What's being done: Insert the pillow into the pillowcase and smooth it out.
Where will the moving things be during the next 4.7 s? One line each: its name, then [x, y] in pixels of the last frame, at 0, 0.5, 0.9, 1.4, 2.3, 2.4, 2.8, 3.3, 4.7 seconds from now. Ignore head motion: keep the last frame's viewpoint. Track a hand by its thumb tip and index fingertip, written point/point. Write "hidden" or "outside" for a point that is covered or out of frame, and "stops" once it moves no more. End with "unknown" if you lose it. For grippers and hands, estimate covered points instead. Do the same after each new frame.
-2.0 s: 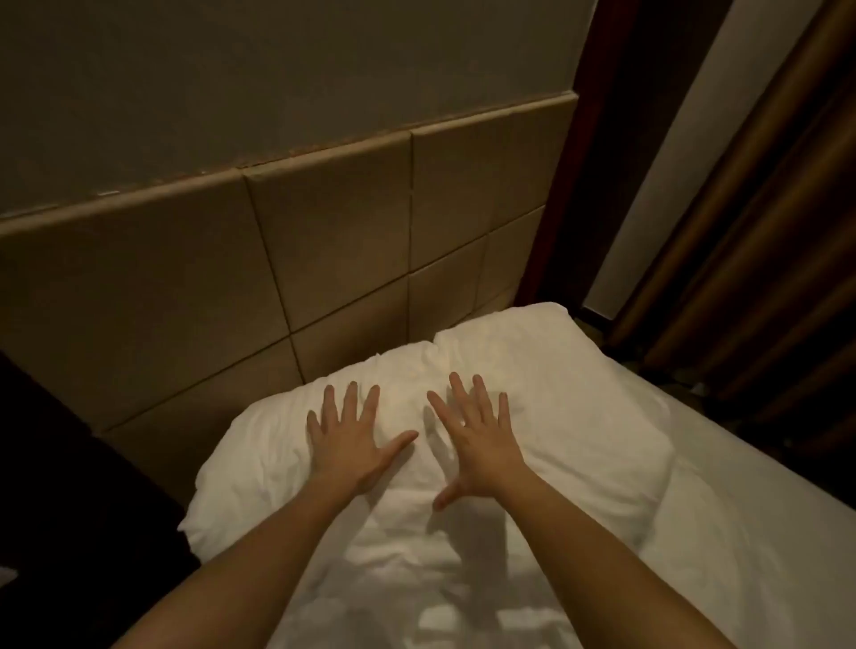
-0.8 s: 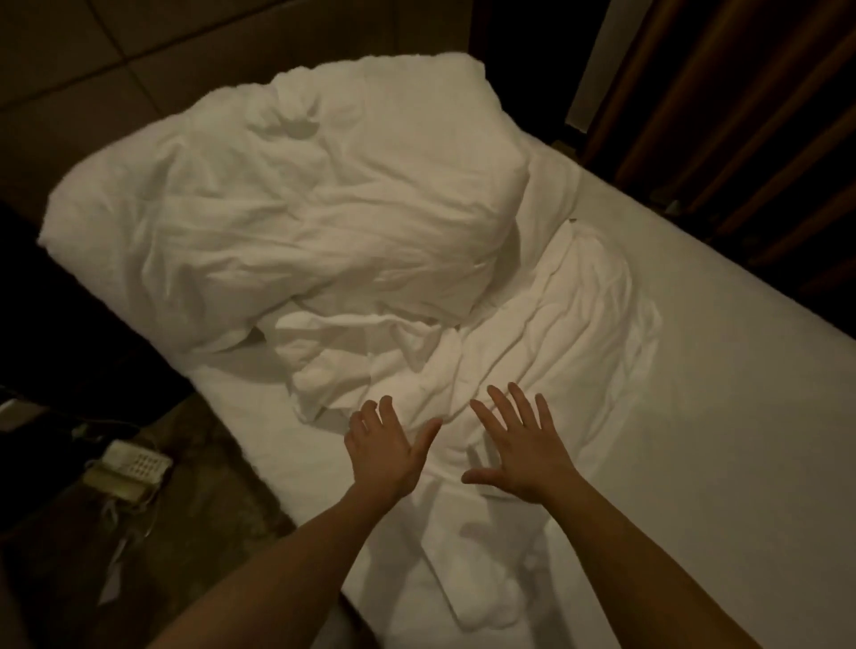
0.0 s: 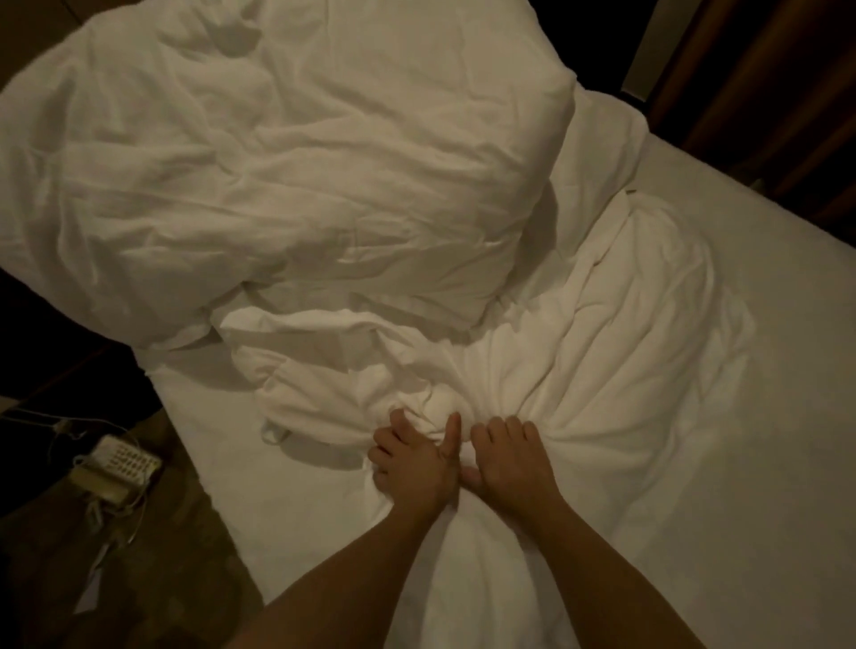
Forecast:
white duvet with cover: [401, 294] [408, 278] [500, 350] [762, 588] [480, 423] [480, 423] [480, 423] [502, 425] [547, 378]
left hand: [455, 411]/[394, 414] [531, 427]/[424, 449] unknown
right hand: [448, 459]/[483, 448] [566, 555]/[602, 478] unknown

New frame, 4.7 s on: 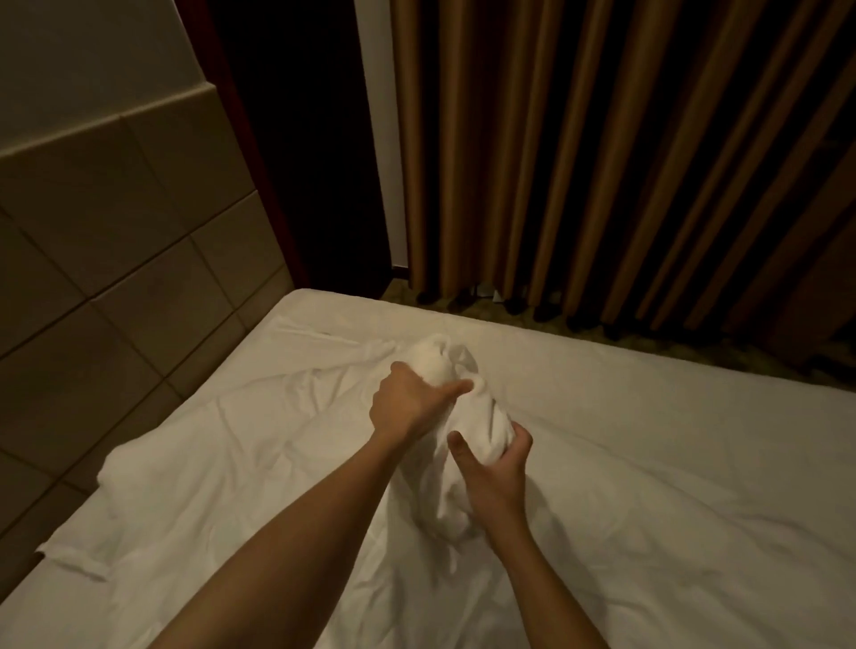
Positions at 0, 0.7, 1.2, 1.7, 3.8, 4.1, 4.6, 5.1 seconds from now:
white duvet with cover: [415, 495] [338, 377] [387, 481] [387, 481] [561, 547] [591, 554] outside [730, 567]
left hand: [471, 377]/[415, 373] [287, 146]/[236, 147] [443, 361]/[417, 383] outside [608, 604]/[566, 633] [667, 539]/[643, 558] outside outside/[786, 575]
right hand: [445, 432]/[498, 417] [310, 194]/[377, 195] [457, 360]/[486, 367] outside outside outside outside outside

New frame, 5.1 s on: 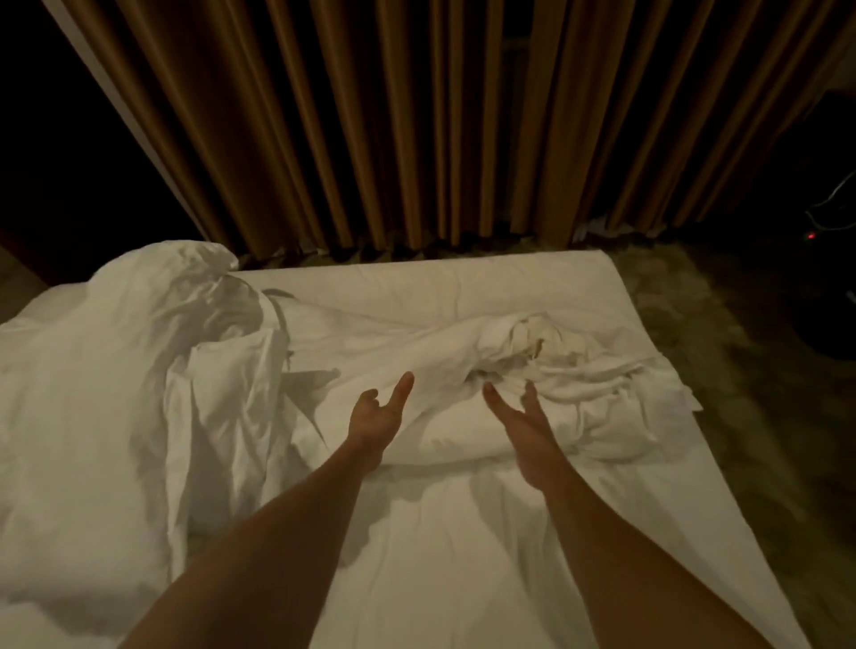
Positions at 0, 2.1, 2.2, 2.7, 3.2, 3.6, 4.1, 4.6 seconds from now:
white duvet with cover: [281, 395] [23, 424] [21, 425] [12, 433] outside outside outside outside
left hand: [412, 365]/[380, 392] [27, 350]/[5, 363] [5, 340]/outside outside outside outside outside outside/[8, 400]
right hand: [480, 380]/[525, 378] outside outside [38, 389]/[105, 431] [33, 394]/[96, 420] [8, 349]/[102, 365] outside outside

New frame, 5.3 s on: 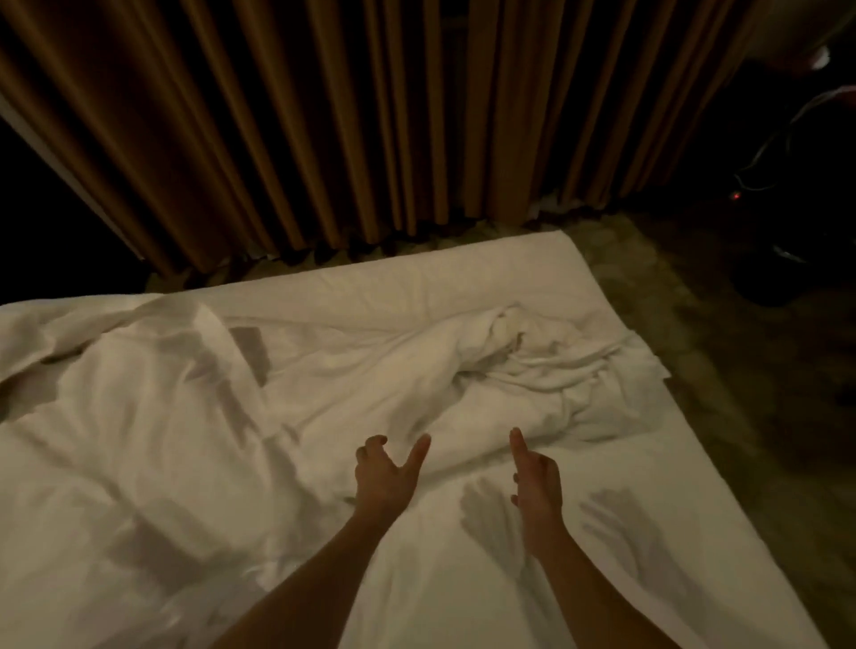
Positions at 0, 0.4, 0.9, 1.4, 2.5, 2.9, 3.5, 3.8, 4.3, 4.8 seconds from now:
white duvet with cover: [267, 428] [267, 428] [377, 371] [341, 330] [305, 348] [274, 371] [280, 414] [288, 490] [238, 520] [322, 435]
left hand: [433, 435]/[390, 439] [471, 372]/[422, 399] [360, 339]/[358, 374] [353, 223]/[327, 243] [338, 361]/[297, 382] [314, 406]/[279, 402] [305, 453]/[285, 497] [360, 568]/[337, 607] [262, 532]/[238, 534] [385, 393]/[356, 358]
right hand: [514, 426]/[521, 458] [538, 386]/[548, 403] [494, 328]/[509, 345] [442, 257]/[473, 285] [377, 358]/[405, 355] [343, 419]/[375, 400] [367, 452]/[405, 449] [434, 564]/[480, 587] [403, 462]/[444, 437] [393, 403]/[440, 378]

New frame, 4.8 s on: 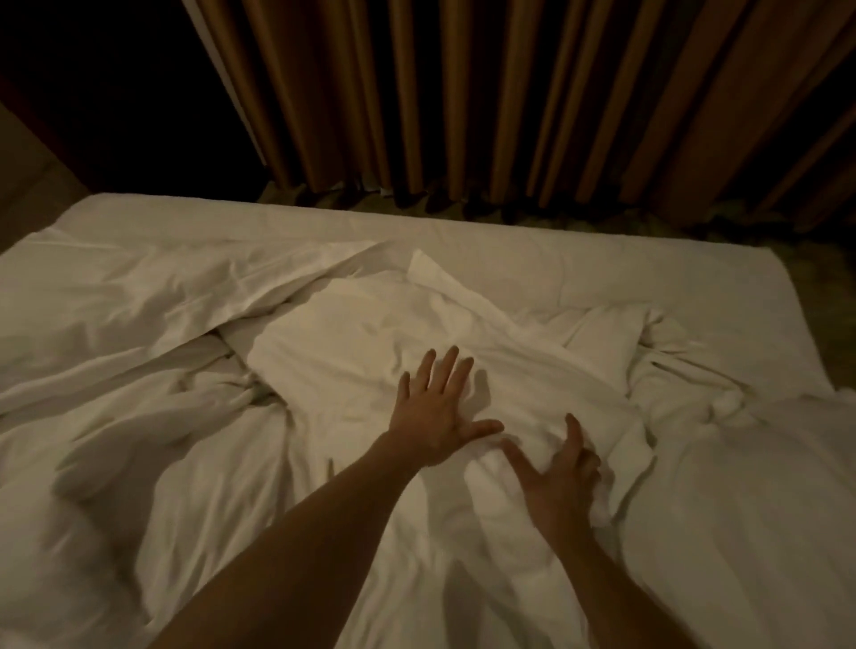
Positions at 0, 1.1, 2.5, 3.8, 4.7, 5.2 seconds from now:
white duvet with cover: [401, 442] [217, 177] [495, 439] [613, 514] [513, 448] [326, 333]
left hand: [500, 420]/[468, 354] outside [655, 554]/[587, 487] [822, 605]/[722, 537] [599, 409]/[552, 391] [342, 307]/[307, 299]
right hand: [505, 436]/[573, 418] outside [650, 517]/[678, 455] outside [763, 518]/[757, 512] [389, 323]/[428, 286]

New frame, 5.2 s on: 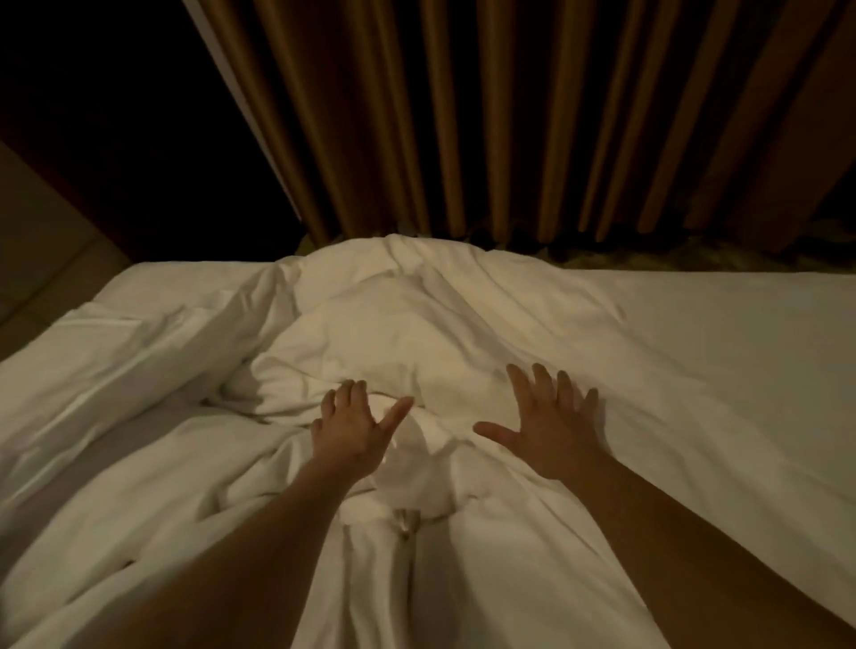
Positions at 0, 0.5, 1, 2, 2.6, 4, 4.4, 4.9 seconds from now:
white duvet with cover: [388, 428] [389, 418] [372, 430] hidden hidden outside outside outside
left hand: [410, 397]/[360, 382] [421, 387]/[389, 381] [395, 396]/[376, 432] unknown
right hand: [473, 418]/[512, 359] [437, 421]/[478, 391] [441, 417]/[484, 392] unknown

